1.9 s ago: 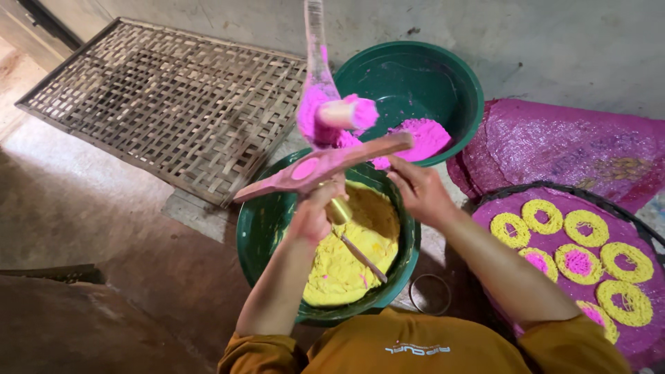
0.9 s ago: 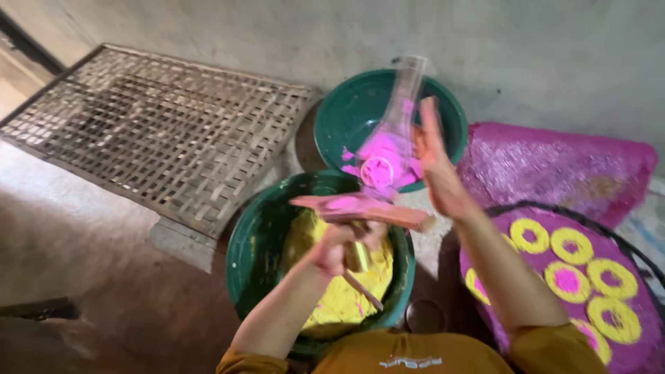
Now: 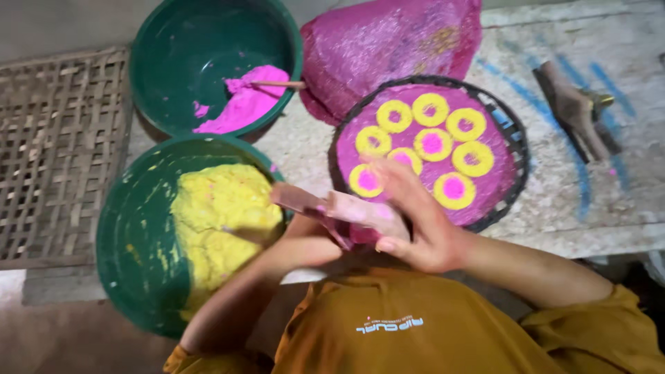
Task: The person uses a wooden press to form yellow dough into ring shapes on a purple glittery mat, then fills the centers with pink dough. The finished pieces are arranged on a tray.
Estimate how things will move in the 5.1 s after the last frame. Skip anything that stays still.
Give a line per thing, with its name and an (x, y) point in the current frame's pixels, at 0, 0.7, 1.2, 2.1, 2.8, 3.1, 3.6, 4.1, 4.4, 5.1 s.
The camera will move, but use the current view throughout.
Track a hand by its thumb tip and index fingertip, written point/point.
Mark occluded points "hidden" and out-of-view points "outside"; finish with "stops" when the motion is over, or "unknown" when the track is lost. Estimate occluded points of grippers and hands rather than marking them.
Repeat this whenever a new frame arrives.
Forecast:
pink-stained wooden dough press: (343, 216) (630, 111) (619, 121) (440, 164) (416, 148) (416, 144) (490, 151) (562, 140) (559, 144) (437, 180)
round black lattice tray: (431, 156) (434, 150) (435, 156) (425, 159) (425, 159) (425, 159) (422, 168) (429, 153) (427, 172) (428, 165)
round purple mat with dough rings: (426, 152) (428, 150) (437, 145) (429, 147) (429, 147) (429, 147) (430, 161) (441, 144) (438, 163) (438, 158)
left hand: (368, 238)/(362, 221) (397, 230)/(361, 211) (351, 187)/(340, 176) (347, 105)/(394, 78) (336, 118)/(343, 114) (335, 109)/(349, 105) (387, 219)/(366, 203) (364, 186)/(363, 174) (352, 187)/(353, 176) (328, 142)/(359, 134)
right hand: (386, 250)/(383, 171) (589, 188)/(582, 151) (577, 193)/(576, 160) (505, 165)/(465, 204) (453, 152)/(445, 182) (450, 153)/(443, 181) (555, 178)/(481, 163) (623, 184)/(539, 187) (625, 188)/(538, 191) (482, 173)/(470, 210)

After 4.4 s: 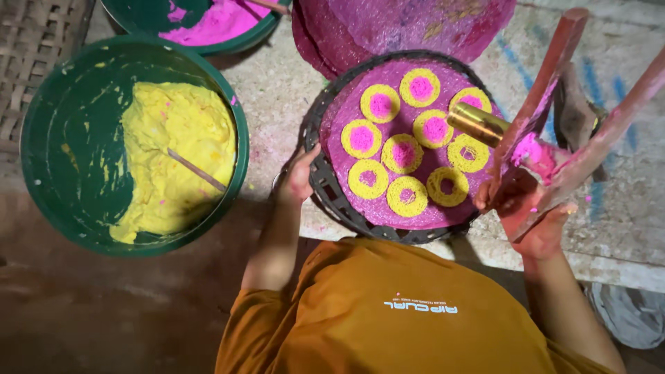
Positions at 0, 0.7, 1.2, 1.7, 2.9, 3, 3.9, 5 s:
pink-stained wooden dough press: (535, 151) (409, 160) (394, 150) (433, 172) (486, 159) (479, 162) (501, 132) (512, 85)
left hand: (319, 146)/(324, 133) (293, 88)/(329, 88) (292, 90)/(310, 97) (337, 109)/(354, 103) (417, 92)/(429, 87) (416, 93)/(429, 89) (443, 53)/(461, 49) (325, 151)/(319, 133)
right hand: (580, 211)/(499, 194) (451, 163)/(430, 197) (420, 163)/(425, 193) (472, 186)/(458, 219) (524, 182)/(517, 208) (518, 184)/(510, 211) (539, 151)/(529, 175) (512, 113)/(538, 115)

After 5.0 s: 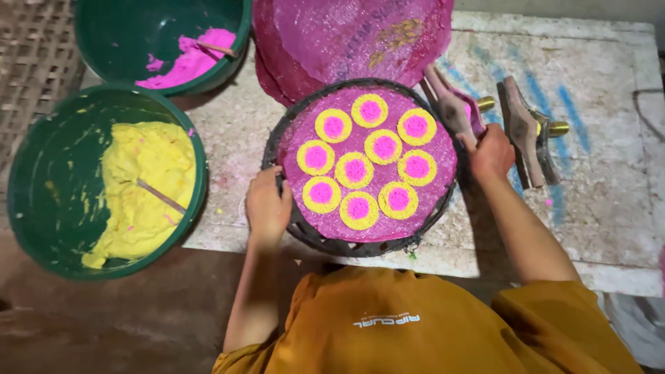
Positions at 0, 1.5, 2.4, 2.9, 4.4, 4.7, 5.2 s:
grey wooden dough press with brass nozzle: (528, 131) (528, 131) (528, 131) (528, 131) (478, 123) (496, 149) (478, 154)
small white ring mold: hidden hidden hidden hidden (261, 218) (249, 204) (331, 189)
round purple mat with dough rings: (367, 163) (352, 173) (581, 92) (566, 80) stops
left hand: (285, 184)/(278, 169) (289, 154)/(298, 148) (604, 38)/(620, 13) (539, 62)/(552, 37) (259, 240)/(258, 234) (245, 227)/(244, 224) (315, 208)/(321, 190)
right hand: (458, 137)/(483, 136) (434, 135)/(434, 132) outside (594, 108)/(612, 103) (441, 183)/(463, 165) (457, 201)/(482, 172) (448, 213)/(445, 191)

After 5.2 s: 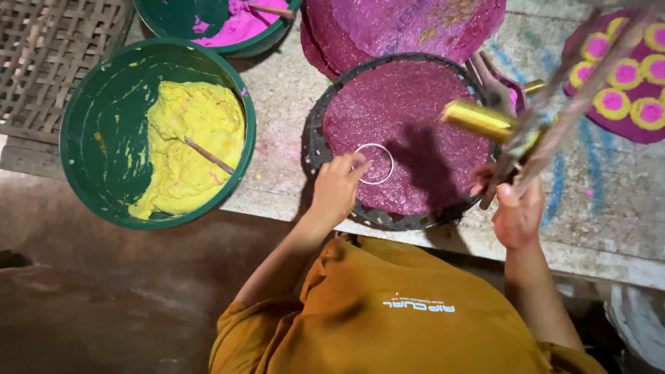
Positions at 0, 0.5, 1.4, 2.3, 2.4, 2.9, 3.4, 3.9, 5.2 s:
grey wooden dough press with brass nozzle: (540, 130) (390, 288) (128, 207) (97, 157) (102, 158) (93, 158) (172, 168) (153, 172) (94, 137)
wooden-handled spatula with yellow dough: (209, 156) (209, 156) hidden (189, 108) (197, 120) (243, 153) (215, 135) (171, 144) (205, 134)
left hand: (361, 176)/(370, 158) (389, 279)/(396, 256) (55, 249)/(99, 217) (89, 160)/(62, 151) (88, 160)/(65, 151) (77, 156)/(34, 143) (168, 181)/(157, 153) (145, 187)/(112, 147) (89, 137)/(40, 109)
right hand: (503, 187)/(499, 167) (447, 283)/(419, 243) (144, 103)/(119, 107) (190, 109)/(172, 112) (205, 119)/(181, 127) (232, 148)/(225, 151) (156, 171)/(142, 164) (135, 173)/(124, 166) (173, 146)/(161, 131)

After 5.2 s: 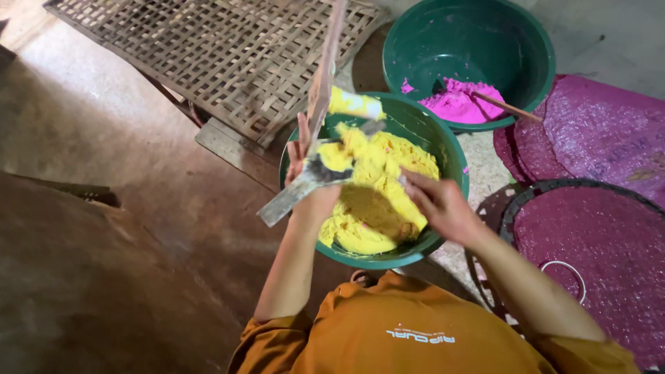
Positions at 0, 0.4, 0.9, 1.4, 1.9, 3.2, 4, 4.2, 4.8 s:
grey wooden dough press with brass nozzle: (324, 151) (303, 121) (457, 220) (592, 344) outside (632, 288) outside outside outside
wooden-handled spatula with yellow dough: (400, 181) (394, 199) (402, 162) stops
small white ring mold: (562, 283) (562, 283) (562, 283) (562, 283) (562, 283) (562, 283) (562, 283) (568, 299) (558, 235)
left hand: (342, 157)/(330, 125) (307, 137)/(294, 116) (422, 253)/(439, 214) (553, 352)/(573, 321) outside (551, 206)/(567, 212) (591, 276)/(598, 235) (550, 322)/(588, 265) outside
right hand: (402, 193)/(394, 174) (403, 214)/(393, 197) (556, 198)/(560, 125) outside outside outside/(660, 347) outside outside outside

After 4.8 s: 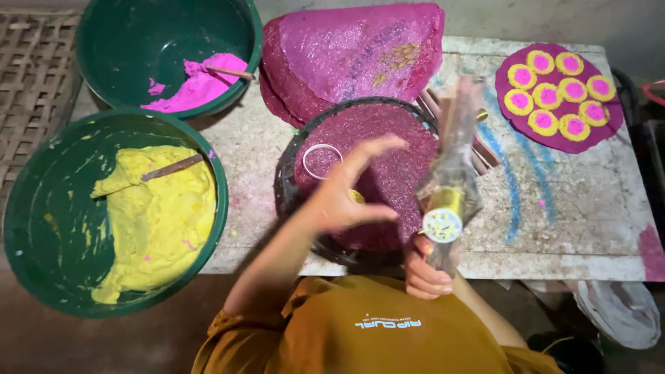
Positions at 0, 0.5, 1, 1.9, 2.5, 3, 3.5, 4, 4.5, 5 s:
grey wooden dough press with brass nozzle: (449, 192) (417, 182) (409, 182) (373, 193) (372, 193) (396, 173) (330, 176) (127, 184) (95, 168) (105, 172)
left hand: (394, 219)/(396, 144) (413, 252)/(386, 227) (401, 255)/(394, 243) (350, 124)/(361, 100) (351, 122)/(361, 103) (294, 134)/(287, 81) (290, 228)/(221, 200) outside outside outside/(8, 185)
right hand: (451, 252)/(428, 251) (419, 245)/(414, 260) (404, 248)/(403, 266) (392, 252)/(398, 268) (397, 253)/(399, 268) (407, 226)/(394, 246) (370, 187)/(324, 234) (186, 160)/(226, 185) (129, 153)/(175, 161) (138, 170)/(174, 169)

